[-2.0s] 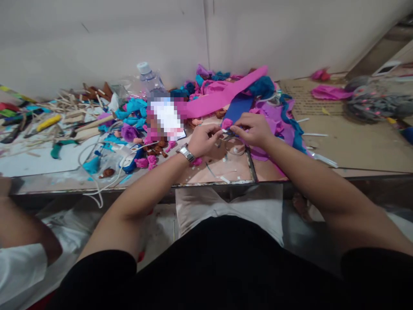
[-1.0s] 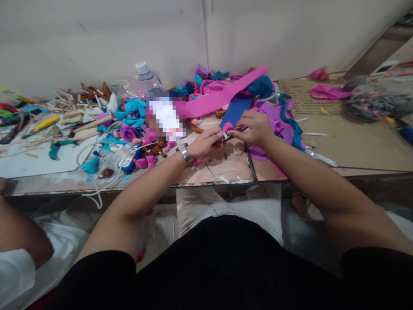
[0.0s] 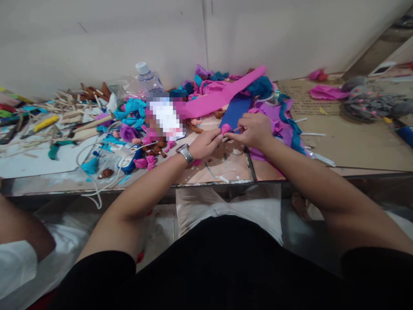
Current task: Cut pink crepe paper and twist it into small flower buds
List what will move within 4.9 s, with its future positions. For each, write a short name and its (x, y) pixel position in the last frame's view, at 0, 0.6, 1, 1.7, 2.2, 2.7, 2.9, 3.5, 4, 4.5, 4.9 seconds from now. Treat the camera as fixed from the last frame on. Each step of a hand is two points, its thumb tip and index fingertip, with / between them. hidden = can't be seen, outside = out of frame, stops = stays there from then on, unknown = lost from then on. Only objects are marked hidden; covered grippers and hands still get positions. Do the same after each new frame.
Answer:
pink-handled thread snips: (235, 132) (233, 133) (232, 134) (232, 141) hidden hidden hidden hidden hidden hidden hidden
left hand: (227, 136)/(220, 143) (221, 135)/(215, 142) (221, 137)/(217, 142) (220, 126)/(213, 137) (223, 131)/(217, 143) (226, 132)/(217, 142) (225, 130)/(218, 142) (225, 130)/(220, 132) (226, 132)/(220, 131) (228, 135)/(223, 132) (226, 137)/(222, 135)
right hand: (224, 134)/(239, 132) (223, 135)/(236, 134) (225, 132)/(235, 136) (229, 135)/(234, 137) (226, 138)/(220, 123) (225, 138)/(221, 124) (224, 138)/(222, 129) stops

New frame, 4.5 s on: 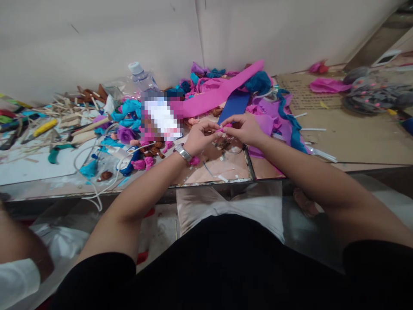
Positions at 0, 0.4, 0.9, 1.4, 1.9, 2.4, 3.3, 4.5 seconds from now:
right hand: (221, 130)/(220, 127) (219, 131)/(221, 129) (220, 135)/(221, 127) (224, 135)/(220, 128) (224, 135)/(220, 131) (223, 132)/(220, 130) (223, 132)/(221, 131) (219, 133)/(220, 119)

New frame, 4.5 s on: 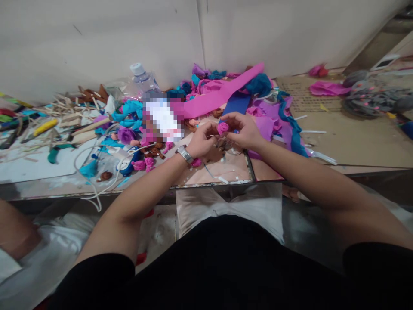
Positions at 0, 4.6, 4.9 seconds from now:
small pink crepe paper flower bud: (223, 128) (197, 162) (197, 162)
left hand: (223, 137)/(219, 132) (251, 173)/(244, 178) (236, 156)/(232, 156)
right hand: (220, 134)/(221, 121) (190, 164)/(173, 160) (192, 112)/(184, 103)

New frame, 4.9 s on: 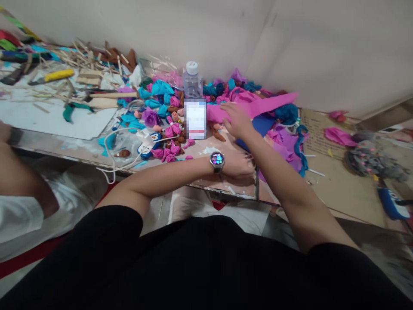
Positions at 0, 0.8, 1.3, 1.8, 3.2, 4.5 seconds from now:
long pink crepe paper sheet: (252, 108) (252, 125) (259, 144) (245, 154) (247, 171) (238, 144)
left hand: (250, 175)/(245, 172) (240, 162)/(236, 163) (240, 146)/(236, 141) (233, 158)/(246, 151) (247, 158)/(252, 137) (224, 136)/(229, 121)
right hand: (222, 120)/(217, 108) (251, 142)/(249, 137) (250, 166)/(245, 164) (253, 158)/(243, 152) (258, 145)/(257, 135) (259, 154)/(256, 149)

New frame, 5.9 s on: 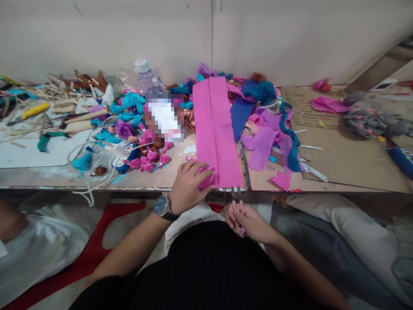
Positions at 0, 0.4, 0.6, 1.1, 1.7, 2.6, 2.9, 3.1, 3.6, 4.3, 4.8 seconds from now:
pink-handled thread snips: (239, 214) (234, 192) (234, 196) (225, 216) (218, 213) (225, 208) (227, 208) (227, 207) (226, 207) (229, 205) (230, 207)
left hand: (214, 185)/(214, 173) (215, 185)/(222, 170) (217, 186)/(221, 169) (207, 174)/(207, 164) (202, 180)/(199, 170) (209, 187)/(210, 170) (208, 186)/(212, 171) (209, 182)/(212, 176) (210, 169)/(213, 167) (214, 177)/(218, 168) (218, 177)/(227, 175)
right hand: (233, 207)/(234, 221) (239, 181)/(224, 192) (236, 184)/(224, 197) (220, 205)/(221, 214) (213, 212)/(216, 215) (220, 208)/(223, 211) (222, 208)/(225, 211) (222, 207)/(224, 211) (221, 207)/(227, 210) (233, 197)/(226, 207) (228, 206)/(236, 211)

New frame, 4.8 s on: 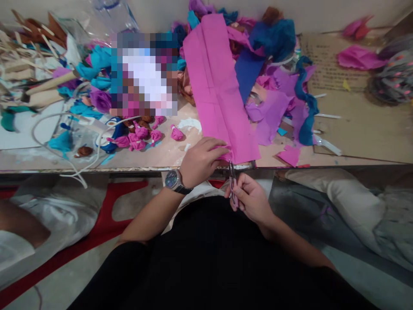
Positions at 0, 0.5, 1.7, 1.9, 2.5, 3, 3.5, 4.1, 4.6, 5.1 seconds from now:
pink-handled thread snips: (233, 186) (229, 189) (231, 178) (232, 177) (233, 178) (233, 179) (233, 179) (233, 180) (234, 180) (236, 178)
left hand: (218, 155)/(230, 152) (219, 145)/(222, 141) (221, 156)/(227, 152) (219, 155)/(226, 152) (219, 155)/(224, 153) (218, 155)/(223, 154) (219, 155)/(223, 154) (219, 155)/(223, 154) (219, 157)/(224, 154) (221, 160)/(224, 157)
right hand: (231, 185)/(238, 190) (229, 183)/(218, 183) (230, 170)/(220, 173) (230, 169)/(221, 171) (231, 170)/(222, 173) (230, 170)/(223, 174) (230, 170)/(224, 174) (230, 170)/(224, 174) (231, 171)/(222, 175) (233, 167)/(225, 172)

